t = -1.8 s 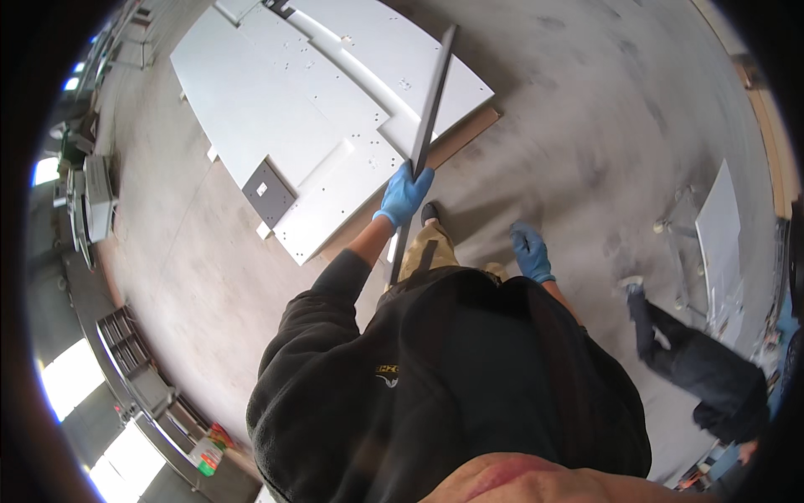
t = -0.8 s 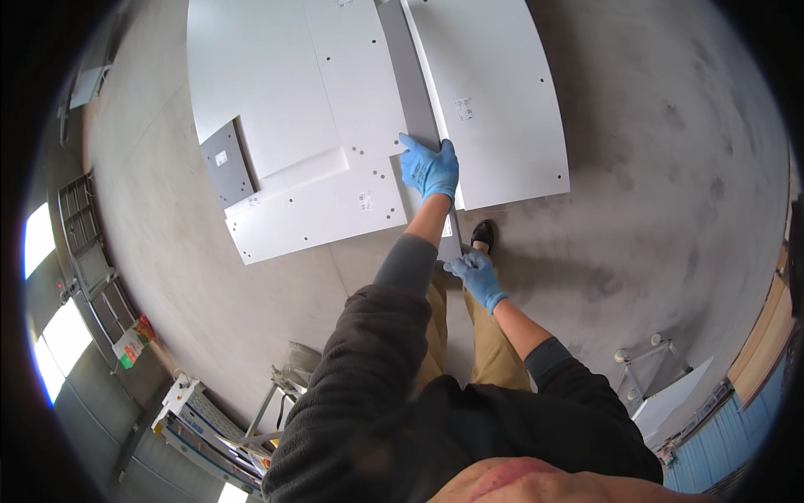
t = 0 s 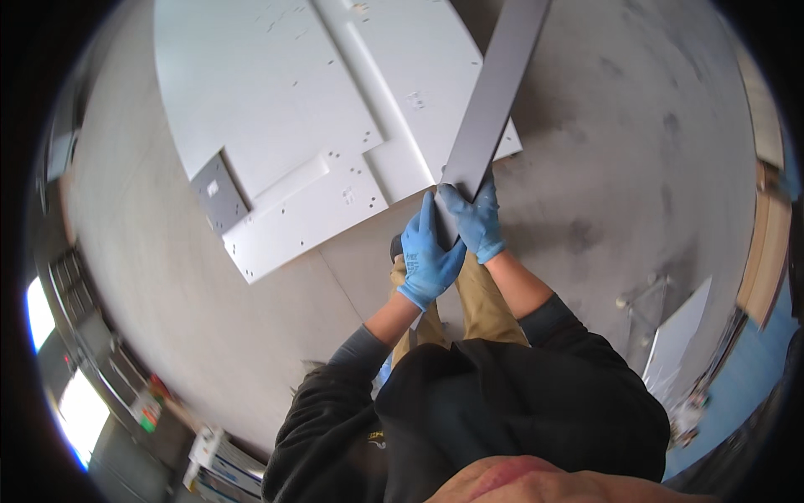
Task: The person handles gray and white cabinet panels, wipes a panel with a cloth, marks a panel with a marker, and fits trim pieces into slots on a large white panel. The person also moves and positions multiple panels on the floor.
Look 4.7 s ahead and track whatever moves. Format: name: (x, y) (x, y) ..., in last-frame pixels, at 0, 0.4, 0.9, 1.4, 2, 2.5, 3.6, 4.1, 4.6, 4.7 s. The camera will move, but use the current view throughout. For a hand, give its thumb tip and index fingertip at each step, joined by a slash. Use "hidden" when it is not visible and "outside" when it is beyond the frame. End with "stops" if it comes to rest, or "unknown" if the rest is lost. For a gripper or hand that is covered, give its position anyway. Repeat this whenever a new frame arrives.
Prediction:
long gray trim strip with label: (474, 148) (577, 268) (585, 306) (585, 277) (652, 233) (661, 184) (427, 138) (380, 111) stops
left hand: (466, 235)/(426, 194) (504, 343)/(520, 300) (555, 359)/(586, 317) (547, 375)/(587, 335) (659, 351)/(712, 314) (420, 341)/(394, 314) (470, 203)/(431, 191) (413, 144)/(383, 147) (408, 134)/(378, 137) (408, 135)/(379, 136)
right hand: (444, 185)/(469, 153) (686, 259)/(688, 253) (565, 373)/(602, 334) (706, 295)/(710, 284) (744, 281)/(738, 248) (777, 241)/(768, 205) (450, 82)/(448, 77) (518, 233)/(518, 213) (515, 235)/(516, 223) (514, 233)/(516, 221)

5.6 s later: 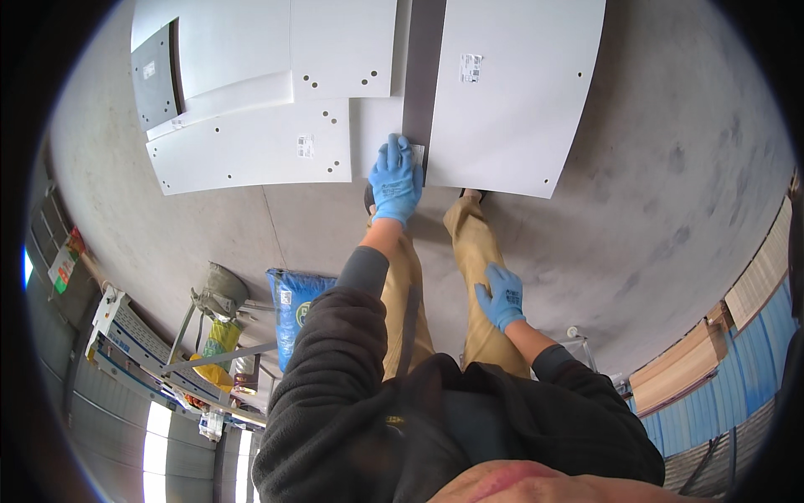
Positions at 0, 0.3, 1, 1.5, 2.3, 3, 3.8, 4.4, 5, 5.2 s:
long gray trim strip with label: (423, 53) (424, 57) (429, 46) (427, 46) (423, 48) (426, 65) (429, 54) (434, 37) stops
left hand: (417, 169)/(402, 138) (398, 177)/(383, 178) (416, 170)/(420, 176) (416, 169)/(420, 178) (390, 239)/(394, 242) (387, 305)/(377, 291) (342, 168)/(346, 177) (332, 171)/(340, 172) (214, 169)/(219, 165) (213, 168)/(221, 163)
right hand: (480, 285)/(490, 278) (479, 285)/(488, 278) (478, 284)/(486, 272) (477, 285)/(486, 274) (467, 290)/(477, 278) (421, 178)/(416, 151) (423, 178)/(416, 154) (414, 180)/(415, 155) (347, 173)/(338, 159) (344, 170)/(337, 156)

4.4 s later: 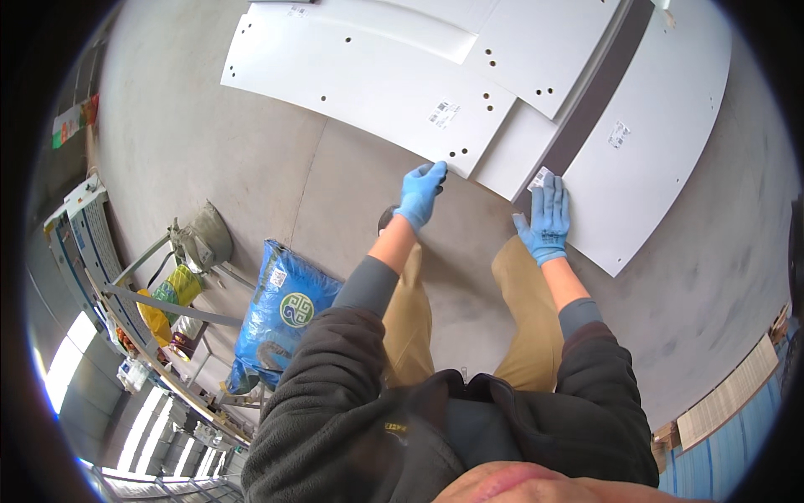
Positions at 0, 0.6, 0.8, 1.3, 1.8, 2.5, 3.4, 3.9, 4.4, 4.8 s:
left hand: (438, 160)/(440, 165) (301, 85)/(304, 87) (303, 83)/(308, 87) (307, 79)/(310, 85) (308, 78)/(289, 85) (252, 67)/(245, 68) (249, 64)/(238, 69) (238, 66)/(228, 75) (235, 65)/(233, 62) (234, 66)/(235, 62)
right hand: (518, 210)/(535, 185) (457, 168)/(462, 149) (458, 164)/(464, 145) (469, 162)/(470, 143) (473, 163)/(471, 144) (467, 169)/(468, 149) (473, 167)/(474, 146) (476, 166)/(477, 144) (480, 167)/(478, 144) (473, 167)/(469, 146)

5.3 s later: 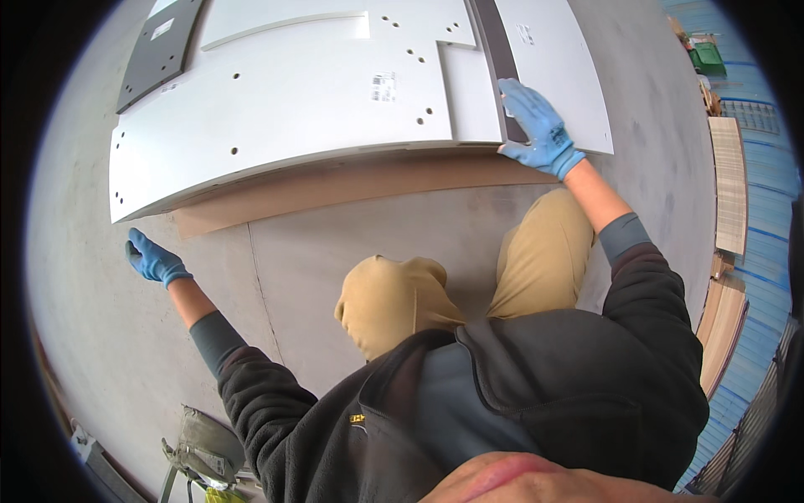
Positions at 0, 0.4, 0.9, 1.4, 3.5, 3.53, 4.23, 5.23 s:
left hand: (132, 230)/(137, 230) (203, 206)/(191, 206) (269, 175)/(231, 179) (336, 186)/(303, 167) outside outside outside unknown
right hand: (503, 142)/(502, 98) (512, 144)/(507, 111) (508, 144)/(505, 117) (508, 152)/(505, 119) (160, 273)/(206, 210) (133, 266)/(176, 206) unknown

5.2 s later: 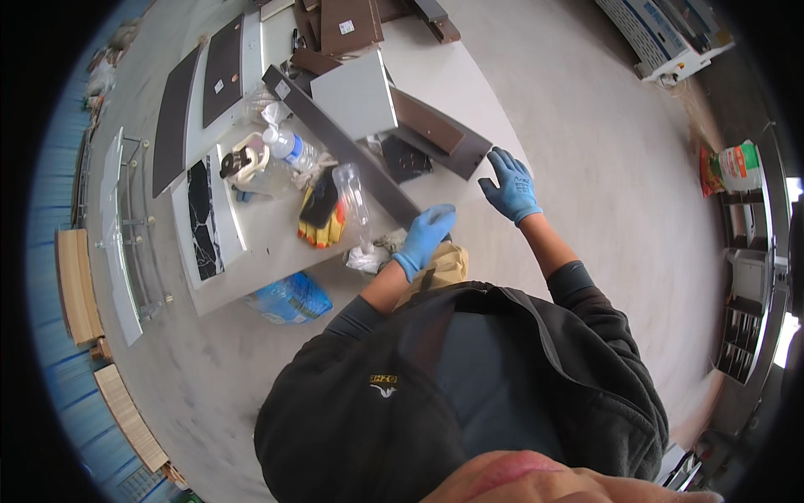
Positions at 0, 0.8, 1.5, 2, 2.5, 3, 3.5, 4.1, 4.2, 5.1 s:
wide dark gray panel with label: (452, 148) (432, 135) (452, 122) (521, 139) (569, 122) (505, 90) (446, 327) (418, 315) (409, 285) (496, 107)
brown wooden strip: (412, 114) (395, 106) (394, 96) (400, 102) (413, 106) stops
left hand: (450, 217)/(453, 212) (469, 138)/(428, 117) (453, 116)/(406, 112) (450, 120)/(407, 115) (559, 109)/(559, 105) (553, 105)/(526, 96) (480, 331)/(459, 327) (451, 317)/(433, 315) (445, 291)/(425, 287) (441, 150)/(427, 159)
right hand: (484, 176)/(489, 153) (464, 142)/(464, 142) (510, 141)/(509, 144) (614, 174)/(612, 173) (646, 162)/(639, 161) (589, 115)/(569, 109) (506, 263)/(490, 250) (476, 249)/(476, 239) (478, 231)/(480, 223) (541, 112)/(553, 125)

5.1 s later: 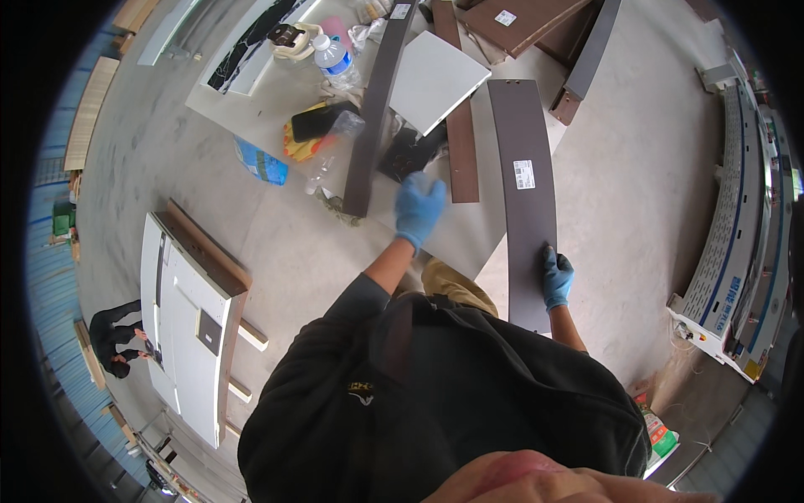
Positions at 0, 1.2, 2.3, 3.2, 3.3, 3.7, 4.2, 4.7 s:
wide dark gray panel with label: (528, 201) (494, 186) (306, 337) hidden hidden hidden hidden hidden
long dark gray trim strip with label: (376, 101) (386, 89) (263, 196) (163, 206) (167, 208) (137, 232) (98, 212) (93, 210)
left hand: (439, 183)/(424, 176) (383, 188)/(367, 180) (311, 337)/(273, 311) (188, 308)/(167, 287) (189, 311)/(172, 293) (158, 296)/(158, 283) (94, 227)/(100, 213) (81, 221)/(88, 203)
right hand: (549, 247)/(545, 265) (493, 237)/(501, 236) (186, 269)/(177, 227) (94, 159)/(106, 136) (103, 139)/(117, 132) (88, 163)/(93, 156) (81, 184)/(78, 170) (87, 218)/(81, 214)

